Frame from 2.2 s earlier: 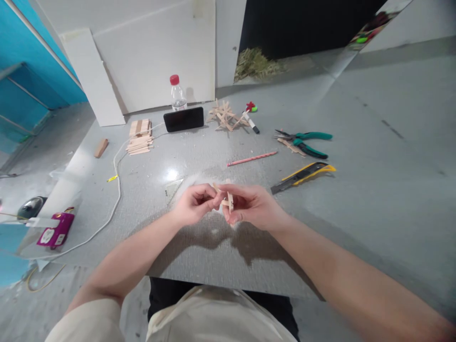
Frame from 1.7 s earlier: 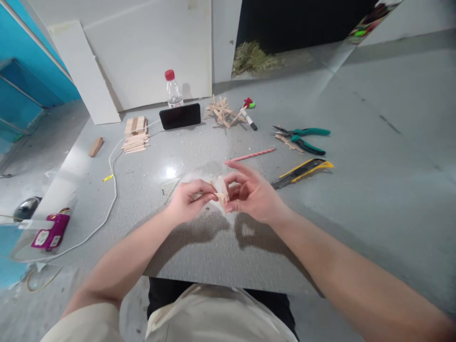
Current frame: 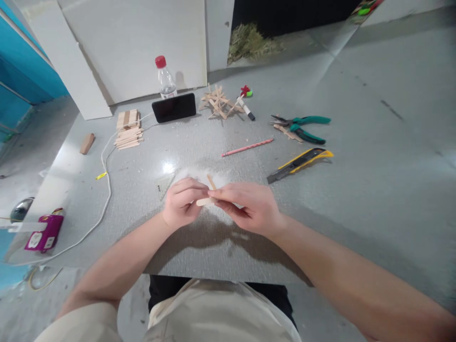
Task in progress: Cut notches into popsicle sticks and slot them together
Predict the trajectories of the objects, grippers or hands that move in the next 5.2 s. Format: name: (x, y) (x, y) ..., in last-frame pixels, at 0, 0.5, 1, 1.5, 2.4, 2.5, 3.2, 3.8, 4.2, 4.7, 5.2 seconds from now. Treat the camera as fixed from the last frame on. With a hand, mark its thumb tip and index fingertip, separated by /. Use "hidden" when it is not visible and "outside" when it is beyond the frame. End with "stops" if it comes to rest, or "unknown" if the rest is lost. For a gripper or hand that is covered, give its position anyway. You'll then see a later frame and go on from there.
notched popsicle stick: hidden hidden hidden (201, 174) (222, 183) (224, 184) (198, 162) (209, 166) (210, 168) (203, 166) (207, 170)
notched popsicle stick: (207, 201) (211, 201) (216, 176) (213, 172) (195, 186) (196, 186) (214, 177) (214, 176) (216, 175) (214, 177) (213, 180)
left hand: (209, 198)/(212, 200) (212, 199)/(215, 200) (213, 185)/(212, 174) (203, 178)/(202, 165) (205, 178)/(205, 183) (206, 179)/(206, 183) (197, 177)/(196, 165) (201, 175)/(208, 169) (202, 175)/(206, 177) (200, 177)/(202, 170) (203, 181)/(207, 176)
right hand: (217, 202)/(204, 198) (217, 202)/(208, 200) (219, 179)/(221, 180) (217, 180)/(220, 176) (196, 199)/(199, 197) (198, 196)/(201, 192) (221, 186)/(215, 185) (225, 183)/(223, 184) (227, 183)/(221, 183) (222, 186)/(216, 184) (216, 185)/(217, 193)

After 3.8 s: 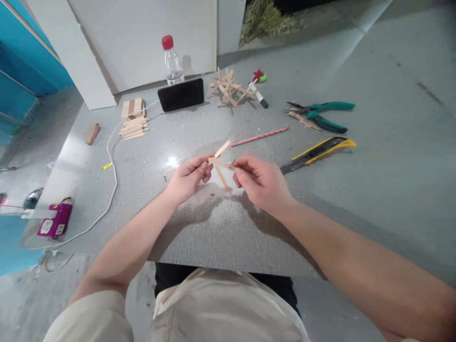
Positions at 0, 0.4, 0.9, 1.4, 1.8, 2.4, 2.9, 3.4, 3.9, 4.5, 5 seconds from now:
left hand: (210, 164)/(217, 157) (211, 164)/(215, 166) (208, 166)/(210, 159) (211, 171)/(216, 165) (213, 170)/(218, 168) (213, 171)/(218, 172) (214, 170)/(221, 158) (213, 171)/(222, 158) stops
right hand: (235, 172)/(232, 174) (237, 172)/(231, 172) (232, 175)/(225, 173) (226, 174)/(226, 183) (227, 174)/(229, 185) (227, 173)/(233, 185) (226, 171)/(230, 181) (226, 171)/(230, 181) (224, 172)/(232, 181) (222, 171)/(227, 182) (221, 170)/(228, 181)

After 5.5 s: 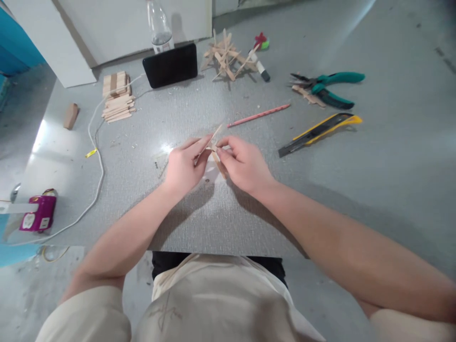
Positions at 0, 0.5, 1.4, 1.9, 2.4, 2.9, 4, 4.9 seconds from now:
notched popsicle stick: (214, 139) (216, 146) (196, 158) (199, 162) (198, 164) (206, 176) (209, 185) (206, 179)
notched popsicle stick: (216, 155) (210, 161) (200, 164) (201, 170) (203, 165) (211, 175) (215, 187) (213, 180)
left hand: (205, 151)/(214, 136) (205, 154)/(205, 157) (192, 154)/(184, 175) (194, 156)/(184, 177) (197, 161)/(187, 183) (203, 171)/(193, 189) (205, 184)/(200, 197) (201, 176)/(192, 195)
right hand: (216, 151)/(216, 154) (212, 162)/(214, 146) (198, 150)/(206, 158) (198, 150)/(209, 158) (200, 159)/(210, 166) (209, 167)/(215, 173) (213, 188)/(217, 194) (216, 186)/(215, 185)

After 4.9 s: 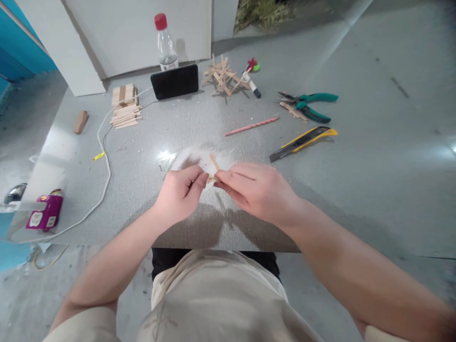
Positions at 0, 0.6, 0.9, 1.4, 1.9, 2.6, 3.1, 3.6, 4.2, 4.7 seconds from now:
notched popsicle stick: (209, 179) (210, 180) (210, 182) (212, 166) (204, 174) (205, 176) (205, 169) (207, 170) (212, 192) (191, 197)
notched popsicle stick: (215, 180) (215, 183) (215, 185) (219, 168) (210, 174) (211, 176) (219, 164) (224, 165) (230, 196) (271, 161)
left hand: (205, 175)/(196, 192) (205, 177)/(198, 193) (205, 182)/(198, 196) (208, 162)/(199, 181) (202, 170)/(193, 185) (202, 172)/(194, 187) (207, 176)/(211, 178) (208, 177)/(211, 181) (212, 202)/(207, 215) (179, 204)/(182, 211)
right hand: (218, 184)/(216, 184) (215, 183)/(217, 192) (219, 187)/(221, 196) (216, 167)/(225, 181) (213, 174)/(223, 185) (207, 178)/(218, 186) (217, 173)/(223, 179) (218, 172)/(225, 183) (216, 200)/(221, 203) (248, 169)/(260, 173)

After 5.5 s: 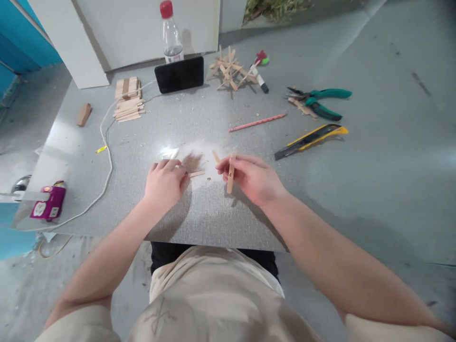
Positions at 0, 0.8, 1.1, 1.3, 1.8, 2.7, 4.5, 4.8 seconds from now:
yellow and black utility knife: (311, 141) (311, 141) (311, 141) (311, 141) (311, 141) (311, 141) (274, 176) (252, 176)
notched popsicle stick: (192, 175) (209, 183) (208, 183) (203, 181) (203, 181) hidden (198, 167) (198, 167)
notched popsicle stick: (231, 175) (224, 170) (227, 169) (222, 172) (220, 173) (221, 183) stops
left hand: (187, 176)/(186, 177) (216, 185)/(217, 184) (216, 185)/(213, 182) (212, 181)/(211, 179) (209, 181)/(210, 182) (210, 178)/(211, 179) (206, 185)/(213, 178) (206, 186)/(215, 180)
right hand: (226, 160)/(221, 170) (221, 167)/(217, 174) (220, 170)/(221, 168) (220, 173)/(223, 169) (219, 173)/(220, 168) (320, 149)/(306, 134) (258, 181)/(249, 165) (246, 187)/(229, 167)

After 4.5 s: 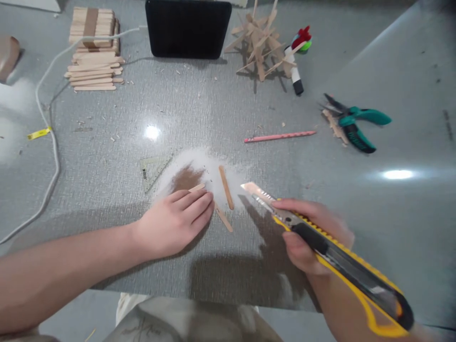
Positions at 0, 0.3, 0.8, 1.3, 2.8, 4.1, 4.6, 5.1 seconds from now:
yellow and black utility knife: (329, 255) (304, 263) (287, 264) (282, 260) (294, 264) (329, 240) (328, 236) (332, 236)
notched popsicle stick: (222, 217) (222, 217) (223, 216) (223, 217) (225, 217) (234, 219) stops
left hand: (202, 217)/(213, 206) (203, 219)/(215, 208) (204, 219)/(216, 207) (203, 219)/(217, 206) (206, 227)/(218, 212) (217, 223)/(218, 216) (219, 225)/(220, 217) (217, 223)/(221, 223)
right hand: (278, 228)/(271, 205) (263, 238)/(251, 213) (248, 237)/(232, 217) (242, 230)/(230, 218) (245, 229)/(233, 219) (260, 220)/(256, 232) stops

